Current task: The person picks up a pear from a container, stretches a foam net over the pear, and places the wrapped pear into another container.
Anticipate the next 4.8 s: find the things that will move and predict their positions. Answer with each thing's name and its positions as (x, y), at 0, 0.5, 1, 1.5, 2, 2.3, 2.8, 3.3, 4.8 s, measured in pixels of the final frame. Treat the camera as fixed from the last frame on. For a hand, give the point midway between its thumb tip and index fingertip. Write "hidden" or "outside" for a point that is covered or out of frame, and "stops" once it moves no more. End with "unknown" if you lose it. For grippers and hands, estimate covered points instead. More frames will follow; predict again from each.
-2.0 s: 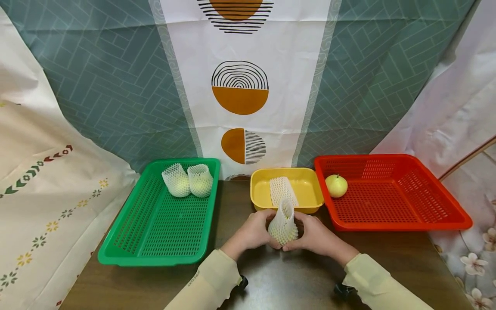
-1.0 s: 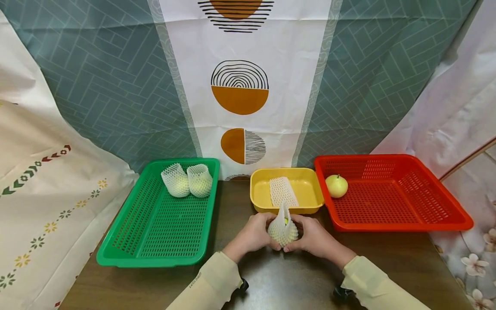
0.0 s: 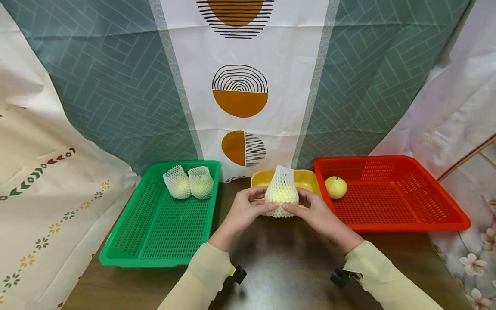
yellow pear in white foam net: (282, 194) (280, 187) (280, 185) (276, 181) (278, 181) (274, 182) (268, 181) (261, 180) (190, 163)
left hand: (272, 196) (270, 189) (269, 189) (267, 187) (267, 183) (270, 185) (270, 187) (261, 184) (190, 169)
right hand: (282, 198) (282, 189) (283, 188) (281, 183) (282, 182) (276, 185) (268, 187) (260, 186) (203, 218)

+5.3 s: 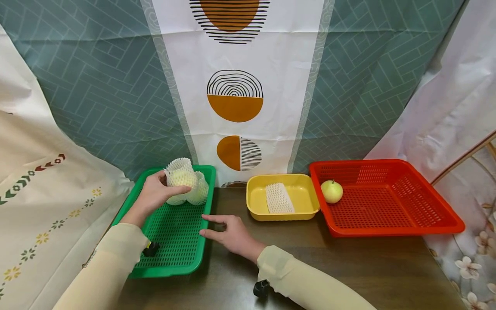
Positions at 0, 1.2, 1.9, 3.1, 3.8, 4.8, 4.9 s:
yellow pear in white foam net: (182, 178) (190, 205) (192, 209) stops
left hand: (180, 184) (187, 207) (188, 210) (191, 190) (229, 159) (258, 187) (258, 189)
right hand: (199, 225) (200, 224) (200, 224) (201, 222) (243, 182) (324, 160) (327, 161)

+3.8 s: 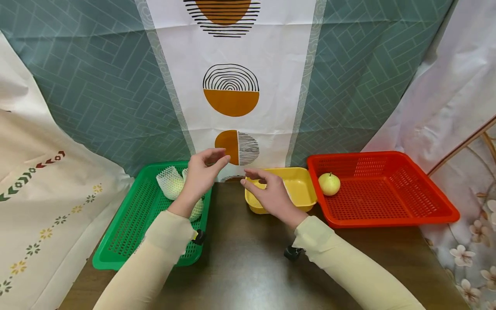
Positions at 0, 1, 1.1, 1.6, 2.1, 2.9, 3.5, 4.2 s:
left hand: (225, 154) (255, 181) (255, 183) (275, 199) (311, 202) (328, 207) stops
right hand: (240, 176) (321, 154) (324, 154) (332, 161) (329, 165) (326, 173) (322, 179) (323, 184)

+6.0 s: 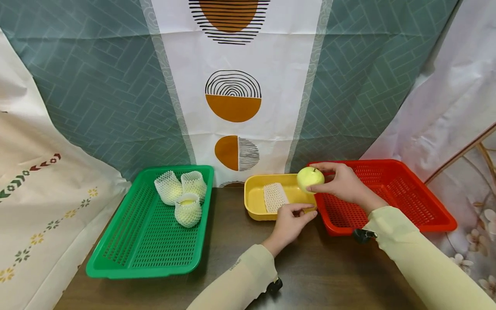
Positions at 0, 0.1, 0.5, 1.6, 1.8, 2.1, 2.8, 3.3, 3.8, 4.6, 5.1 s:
yellow pear: (311, 180) (307, 182) (297, 190) (279, 214) (276, 218) (275, 222) (275, 230) (275, 233) stops
left hand: (314, 210) (300, 206) (261, 183) (268, 209) (269, 214) (270, 221) (273, 232) (275, 238) (275, 237) (272, 231) (264, 200)
right hand: (307, 178) (303, 180) (293, 189) (274, 215) (272, 219) (270, 223) (271, 231) (272, 237) (272, 236) (274, 230) (279, 209)

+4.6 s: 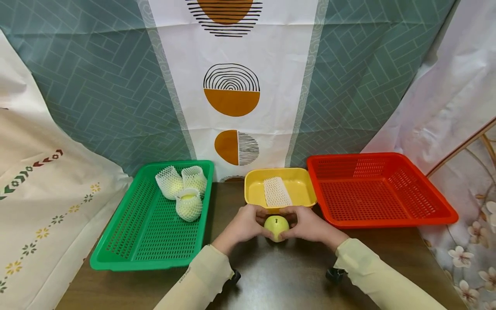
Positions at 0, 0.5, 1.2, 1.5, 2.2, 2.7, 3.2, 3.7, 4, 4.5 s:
white foam net sleeve: (277, 192) (277, 192) (277, 192) (275, 191) (273, 192) (274, 189) (271, 183) (263, 180) (259, 177) (277, 183)
left hand: (271, 225) (263, 195) (248, 186) (247, 190) (247, 192) (246, 192) (248, 192) (260, 181) (256, 179) (268, 182)
right hand: (273, 224) (278, 203) (276, 186) (273, 191) (277, 195) (280, 190) (277, 182) (265, 184) (268, 182) (273, 185)

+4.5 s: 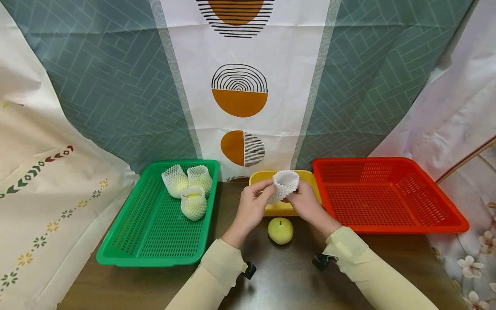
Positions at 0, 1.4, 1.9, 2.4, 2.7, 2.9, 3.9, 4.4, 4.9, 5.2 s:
white foam net sleeve: (283, 185) (277, 203) (282, 206) (275, 210) (279, 207) (276, 208) (278, 225) stops
left hand: (273, 184) (267, 183) (270, 185) (269, 190) (270, 190) (269, 195) (269, 219) (267, 218) (267, 219) (263, 218)
right hand: (278, 187) (271, 187) (274, 185) (277, 188) (278, 189) (278, 193) (282, 214) (285, 216) (287, 218) (292, 214)

